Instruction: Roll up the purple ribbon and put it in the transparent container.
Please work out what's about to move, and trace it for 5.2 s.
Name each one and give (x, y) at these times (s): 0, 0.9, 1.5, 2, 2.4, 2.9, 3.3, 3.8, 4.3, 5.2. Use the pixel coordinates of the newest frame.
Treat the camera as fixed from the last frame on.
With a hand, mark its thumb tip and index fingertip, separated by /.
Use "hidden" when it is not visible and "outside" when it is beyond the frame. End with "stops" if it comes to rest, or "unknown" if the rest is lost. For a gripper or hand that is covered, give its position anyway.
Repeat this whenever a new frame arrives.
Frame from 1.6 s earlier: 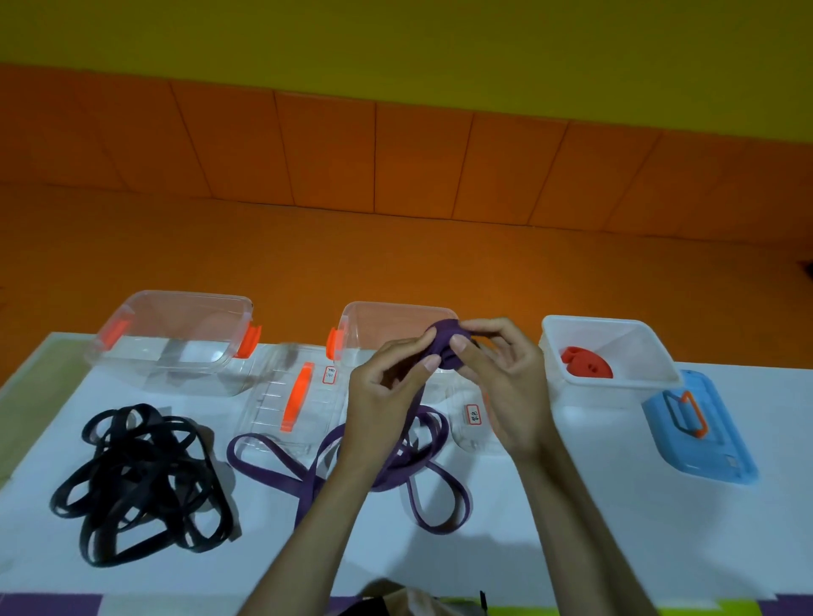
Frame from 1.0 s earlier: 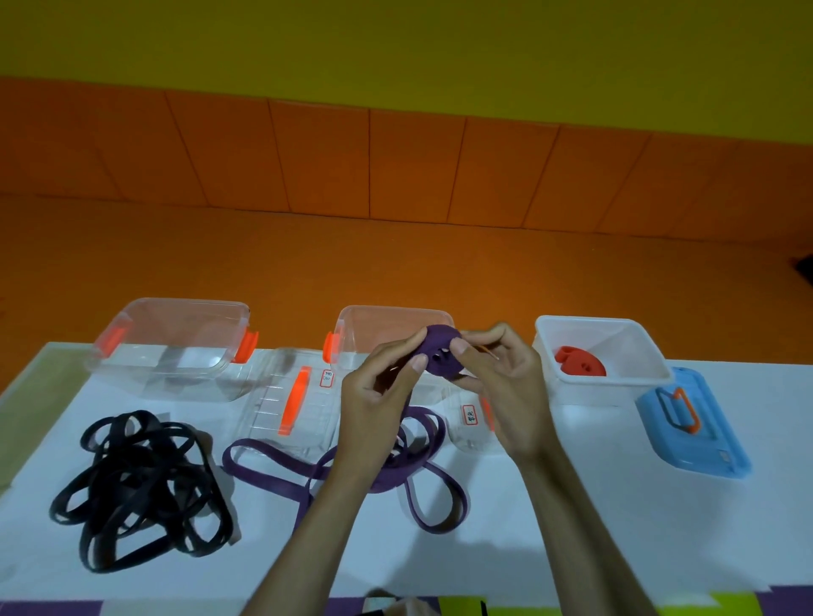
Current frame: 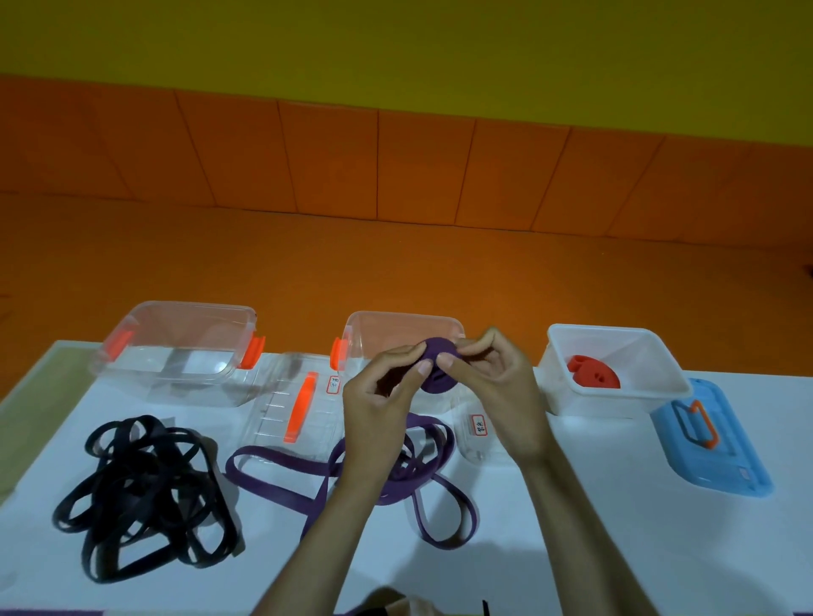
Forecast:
purple ribbon: (437, 363) (440, 339) (440, 362) (450, 360) (458, 381) (457, 368) (460, 366) (484, 358) (485, 322) (484, 331)
left hand: (425, 364)/(425, 347) (426, 349)/(416, 323) (428, 365)/(418, 346) (442, 368)/(423, 346) (446, 385)/(431, 367) (447, 386)/(436, 351) (450, 377)/(427, 352) (423, 352)/(428, 341) (439, 339)/(450, 313) (454, 327)/(451, 295)
right hand: (443, 357)/(462, 358) (453, 336)/(475, 343) (442, 356)/(467, 350) (467, 352)/(486, 354) (463, 355)/(476, 359) (466, 361)/(471, 341) (467, 349)/(493, 343) (489, 337)/(501, 320) (495, 296)/(512, 283) (499, 307)/(502, 293)

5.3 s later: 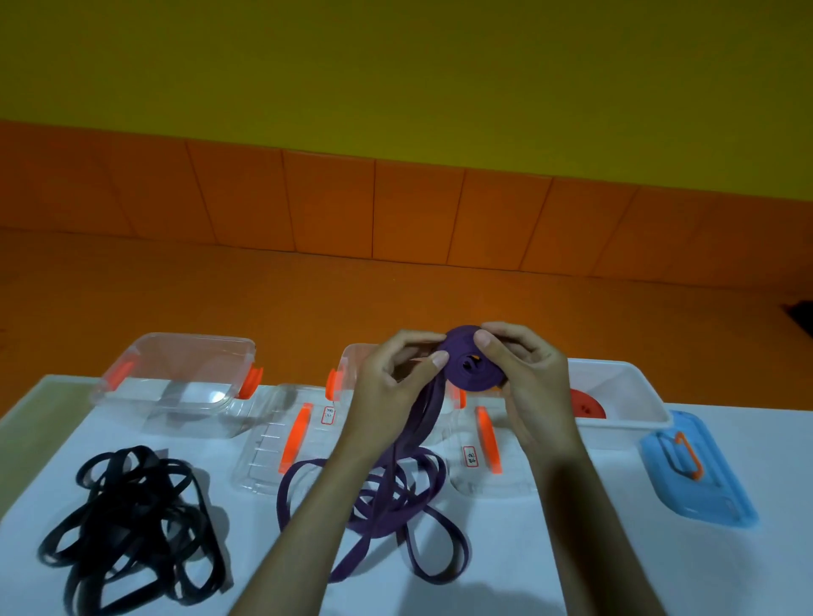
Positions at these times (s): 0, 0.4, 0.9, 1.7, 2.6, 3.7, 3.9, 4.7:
purple ribbon: (469, 358) (460, 385) (449, 396) (444, 374) (449, 380) (501, 426) (514, 449) (448, 501)
left hand: (441, 354)/(440, 336) (445, 389)/(435, 367) (441, 388)/(427, 365) (434, 365)/(427, 345) (431, 377)/(428, 361) (477, 410)/(473, 388) (494, 438)/(489, 405) (431, 496)/(422, 451)
right hand: (479, 338)/(481, 325) (459, 364)/(482, 368) (450, 382)/(468, 373) (448, 363)/(459, 348) (447, 365)/(456, 351) (499, 405)/(528, 395) (528, 430)/(540, 417) (453, 485)/(468, 465)

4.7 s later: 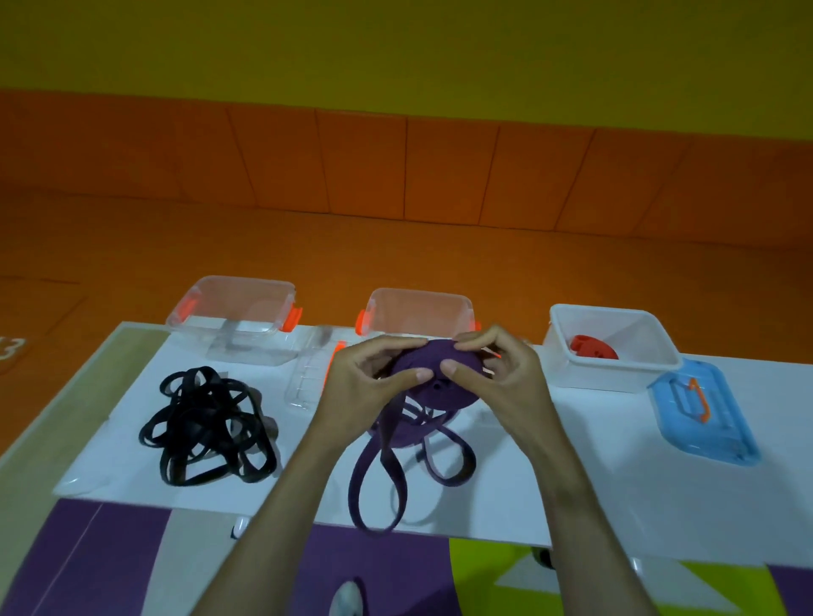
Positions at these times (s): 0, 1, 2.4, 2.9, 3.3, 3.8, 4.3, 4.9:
purple ribbon: (441, 377) (412, 329) (514, 334) (510, 347) (504, 345) (496, 342) (459, 327) (448, 310)
left hand: (428, 373)/(423, 342) (388, 308)/(396, 293) (342, 353)/(353, 367) (329, 363)/(327, 372) unknown
right hand: (444, 364)/(458, 352) (413, 308)/(422, 296) (513, 312)/(519, 301) unknown

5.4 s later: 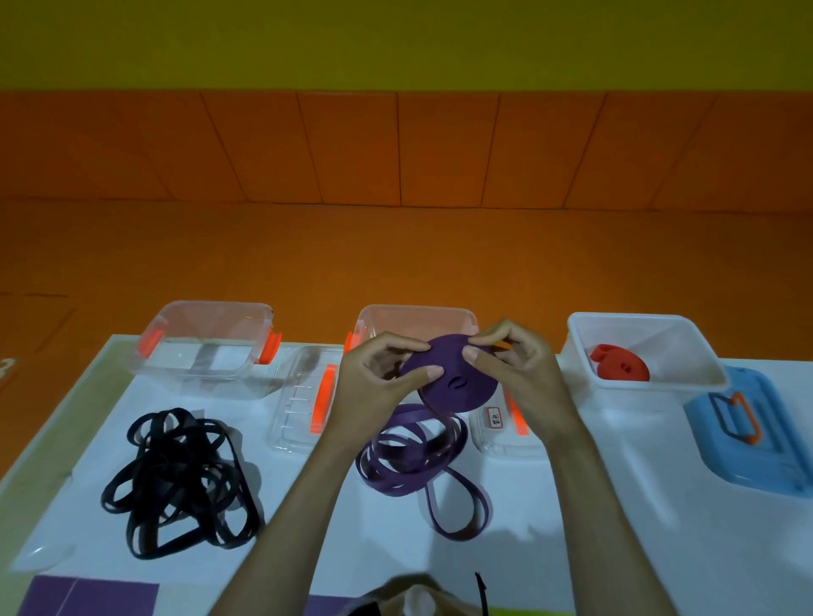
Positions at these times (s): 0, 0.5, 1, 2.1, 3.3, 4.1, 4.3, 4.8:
purple ribbon: (453, 376) (454, 382) (452, 386) (425, 364) (428, 385) (352, 465) (352, 503) (404, 411)
left hand: (437, 371)/(426, 348) (441, 373)/(436, 347) (434, 372)/(427, 350) (408, 359)/(402, 335) (408, 368)/(404, 349) (330, 440)/(328, 416) (330, 470)/(316, 443) (374, 399)/(373, 379)
right hand: (465, 351)/(474, 350) (461, 361)/(473, 352) (453, 357)/(481, 359) (424, 348)/(431, 332) (426, 358)/(449, 350) (357, 432)/(370, 420) (356, 470)/(361, 450) (415, 386)/(423, 378)

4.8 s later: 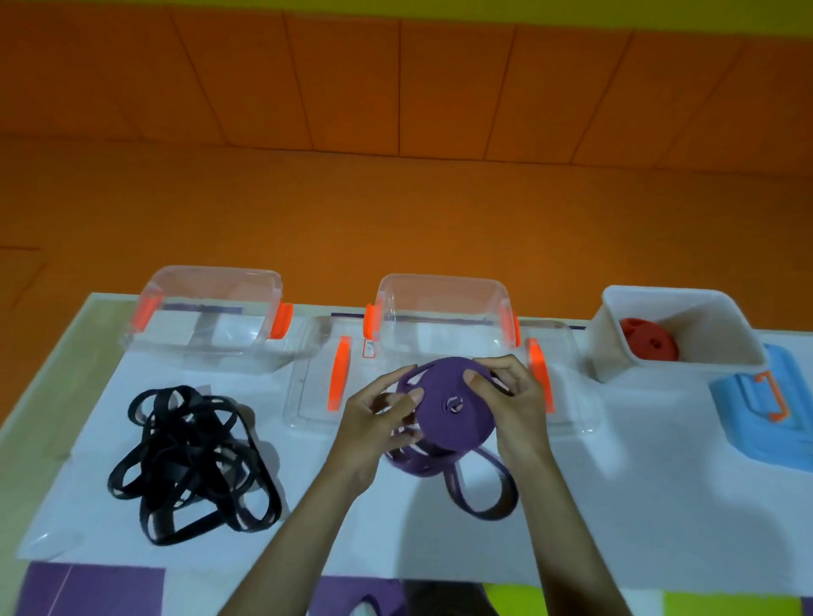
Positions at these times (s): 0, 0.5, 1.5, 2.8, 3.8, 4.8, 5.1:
purple ribbon: (453, 404) (451, 322) (436, 342) (435, 337) (435, 337) hidden hidden
purple ribbon: (432, 462) (432, 462) (432, 462) (443, 429) (398, 511) (452, 381) (468, 363)
left hand: (422, 392)/(417, 369) (437, 306)/(428, 301) (424, 322)/(410, 329) (410, 464)/(415, 438) (407, 491)/(383, 459) (463, 376)/(453, 348) (468, 365)/(460, 332)
right hand: (464, 376)/(474, 368) (462, 308)/(469, 308) (452, 340)/(447, 338) (473, 473)/(463, 441) (445, 476)/(445, 445) (461, 342)/(480, 334) (475, 334)/(490, 340)

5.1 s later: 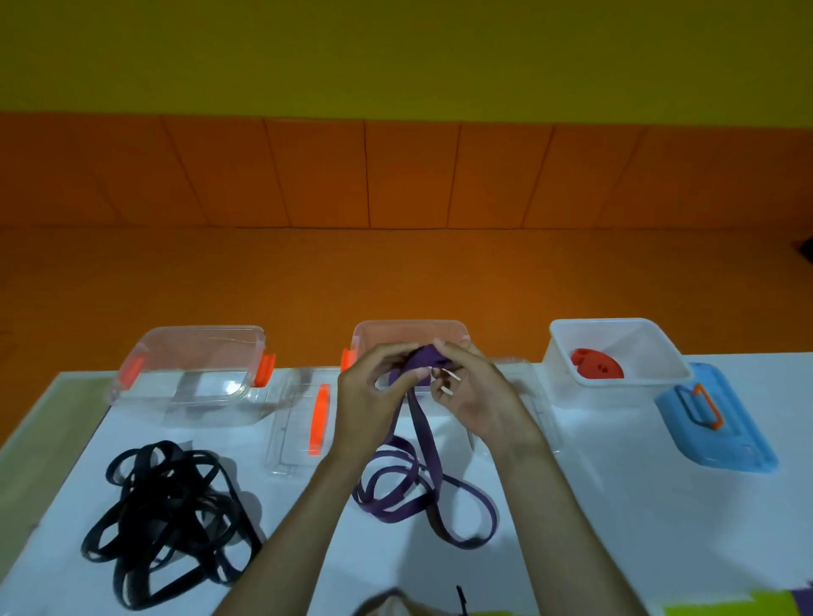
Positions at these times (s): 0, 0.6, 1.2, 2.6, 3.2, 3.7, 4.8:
purple ribbon: (420, 362) (431, 359) (440, 362) (465, 364) (457, 354) (468, 349) (465, 345)
left hand: (425, 371)/(417, 346) (445, 366)/(440, 347) (454, 363)/(451, 338) (474, 383)/(468, 357) (466, 355)/(461, 338) (475, 348)/(466, 327) (471, 345)/(464, 320)
right hand: (428, 347)/(441, 351) (445, 349)/(424, 358) (464, 359)/(463, 345) (486, 374)/(494, 349) (482, 360)/(491, 355) (491, 349)/(501, 345) (494, 347)/(504, 346)

